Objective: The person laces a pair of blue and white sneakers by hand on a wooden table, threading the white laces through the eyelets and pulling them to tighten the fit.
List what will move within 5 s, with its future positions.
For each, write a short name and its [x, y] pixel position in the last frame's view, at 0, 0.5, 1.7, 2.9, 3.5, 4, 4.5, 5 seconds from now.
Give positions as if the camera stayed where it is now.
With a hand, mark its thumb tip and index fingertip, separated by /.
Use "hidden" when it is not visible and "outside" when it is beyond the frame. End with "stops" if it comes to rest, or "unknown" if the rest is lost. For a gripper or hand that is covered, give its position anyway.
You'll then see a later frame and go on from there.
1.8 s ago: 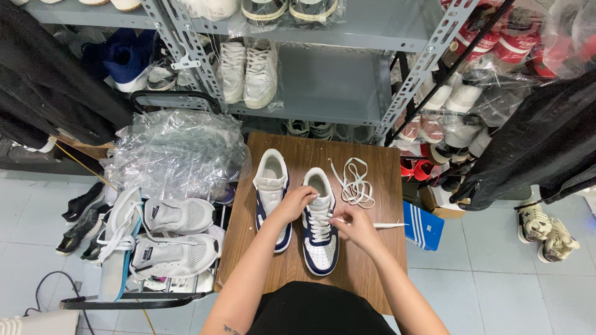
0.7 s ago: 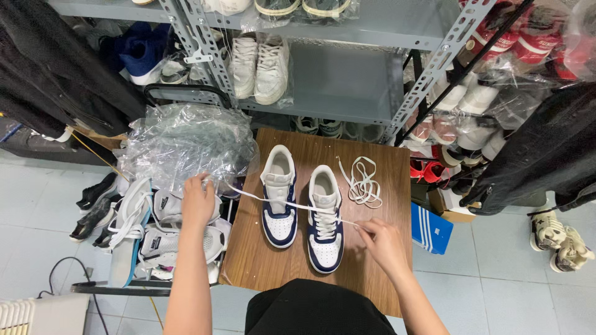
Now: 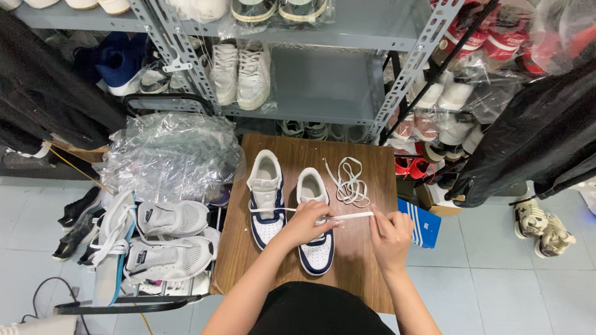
white shoelace: [329, 217] [320, 222] [317, 223] [316, 221] [305, 214] [307, 215] stops
left hand: [335, 226]/[331, 220] [310, 228]/[309, 235] [310, 218]/[312, 211] [308, 204]/[306, 204] [202, 192]/[197, 193] [232, 205]/[229, 203] [252, 210]/[248, 209] [256, 214]/[252, 212]
right hand: [371, 217]/[373, 207] [363, 215]/[363, 206] [334, 215]/[338, 212] [333, 213]/[327, 204] [329, 217]/[324, 205] [329, 216]/[330, 210] stops

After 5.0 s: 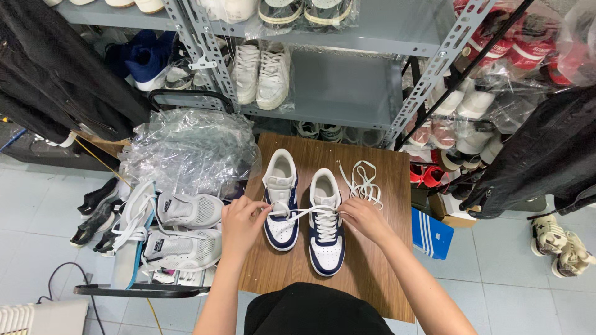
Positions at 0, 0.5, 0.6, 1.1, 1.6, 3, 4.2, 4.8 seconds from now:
left hand: [270, 210]/[266, 208] [272, 214]/[267, 213] [273, 216]/[268, 215] [281, 217]/[277, 215] [246, 203]/[241, 204] [271, 206]/[271, 198] [310, 210]/[311, 208] [312, 212]/[310, 211]
right hand: [341, 216]/[341, 211] [342, 220]/[341, 214] [343, 221]/[342, 215] [345, 221]/[346, 215] [342, 220]/[342, 210] [372, 237]/[367, 232] [303, 270]/[302, 251] [316, 249]/[315, 241]

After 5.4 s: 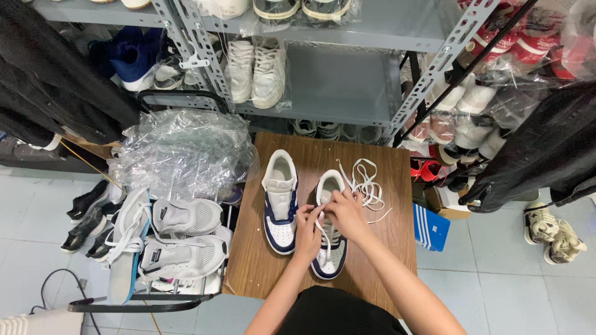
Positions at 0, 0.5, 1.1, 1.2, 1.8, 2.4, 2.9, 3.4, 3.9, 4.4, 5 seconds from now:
white shoelace: [327, 231] [336, 216] [341, 228] [341, 227] [332, 221] [334, 219] [348, 215] [336, 221] [333, 225] [333, 227] [330, 218]
left hand: [322, 220]/[323, 209] [320, 223]/[321, 208] [346, 218]/[347, 211] [343, 218]/[339, 213] [253, 193]/[269, 191] [315, 220]/[314, 208] [354, 208]/[352, 212] [340, 234]/[340, 233] [333, 210]/[336, 204] [337, 210]/[335, 208] [305, 189]/[300, 190]
right hand: [328, 216]/[325, 211] [440, 191]/[444, 191] [409, 258]/[405, 261] [411, 258]/[408, 263] [406, 245]/[406, 248] [400, 219]/[401, 209] [406, 212]/[410, 205] [356, 214]/[356, 210] [347, 211]/[350, 204] [342, 208]/[344, 198] [347, 214]/[343, 204]

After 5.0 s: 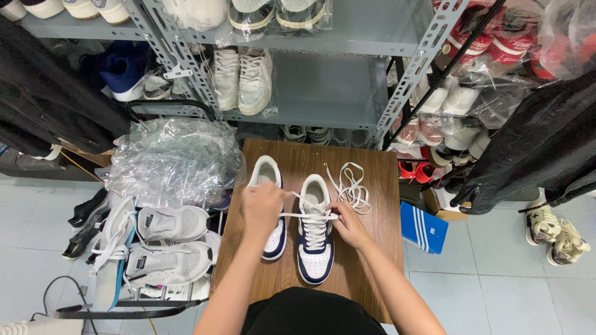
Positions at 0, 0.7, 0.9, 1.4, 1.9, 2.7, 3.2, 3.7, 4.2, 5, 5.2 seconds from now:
white shoelace: [314, 222] [316, 223] [312, 224] [304, 227] [306, 231] [306, 228] [309, 233] stops
left hand: [288, 194]/[282, 195] [289, 220]/[286, 211] [275, 212]/[276, 205] [272, 214]/[272, 204] [287, 217]/[288, 208] [296, 213]/[297, 210] [299, 214]/[303, 210] [298, 210]/[304, 204] [298, 211]/[302, 207] [300, 211]/[298, 206] [304, 214]/[298, 207]
right hand: [333, 219]/[329, 209] [367, 224]/[356, 221] [370, 229]/[379, 228] [307, 230]/[312, 224] [307, 259]/[307, 250] [293, 269]/[291, 256] [314, 219]/[309, 210] [310, 216]/[308, 210] [312, 219]/[313, 215] [308, 219]/[305, 212] [311, 216]/[308, 210]

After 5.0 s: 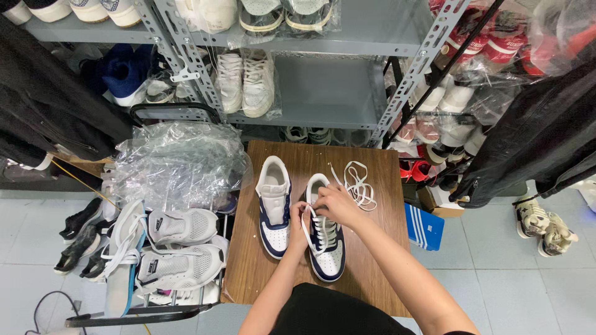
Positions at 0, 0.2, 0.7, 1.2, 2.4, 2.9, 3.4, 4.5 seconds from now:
white shoelace: [321, 232] [323, 232] [327, 218] [327, 216] [325, 225] [327, 232] stops
left hand: [309, 209]/[307, 204] [314, 211]/[308, 204] [314, 216]/[310, 206] [322, 229]/[311, 207] [319, 201]/[316, 197] [327, 209]/[323, 205] [320, 227]/[327, 219] [325, 217]/[320, 207]
right hand: [319, 215]/[316, 209] [322, 213]/[318, 206] [370, 163]/[373, 162] [365, 151]/[363, 155] [333, 216]/[334, 210] [340, 216]/[342, 227] [317, 195]/[315, 199] [325, 205]/[326, 207]

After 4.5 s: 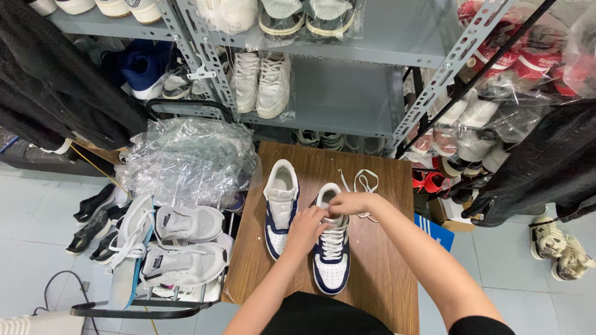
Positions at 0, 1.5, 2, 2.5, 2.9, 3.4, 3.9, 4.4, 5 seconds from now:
blue and white sneaker: [331, 240] [327, 240] [329, 236] [327, 220] [348, 223] [351, 224] [346, 227] [348, 228] [359, 227]
white shoelace: [332, 238] [328, 238] [329, 232] [325, 213] [346, 215] [339, 217] [328, 217] [327, 216] [342, 221]
left hand: [331, 225]/[327, 215] [324, 213]/[323, 211] [320, 240]/[309, 220] [336, 254]/[316, 221] [351, 259]/[335, 225] [344, 244]/[328, 228] [339, 248]/[335, 242] [339, 245]/[337, 242] [327, 226]/[325, 223]
right hand: [332, 212]/[333, 213] [337, 225]/[338, 212] [341, 210]/[341, 211] [354, 221]/[358, 212] [362, 254]/[357, 246] [357, 259]/[365, 247] [351, 259]/[361, 243] [350, 258]/[362, 247] [365, 256]/[373, 246]

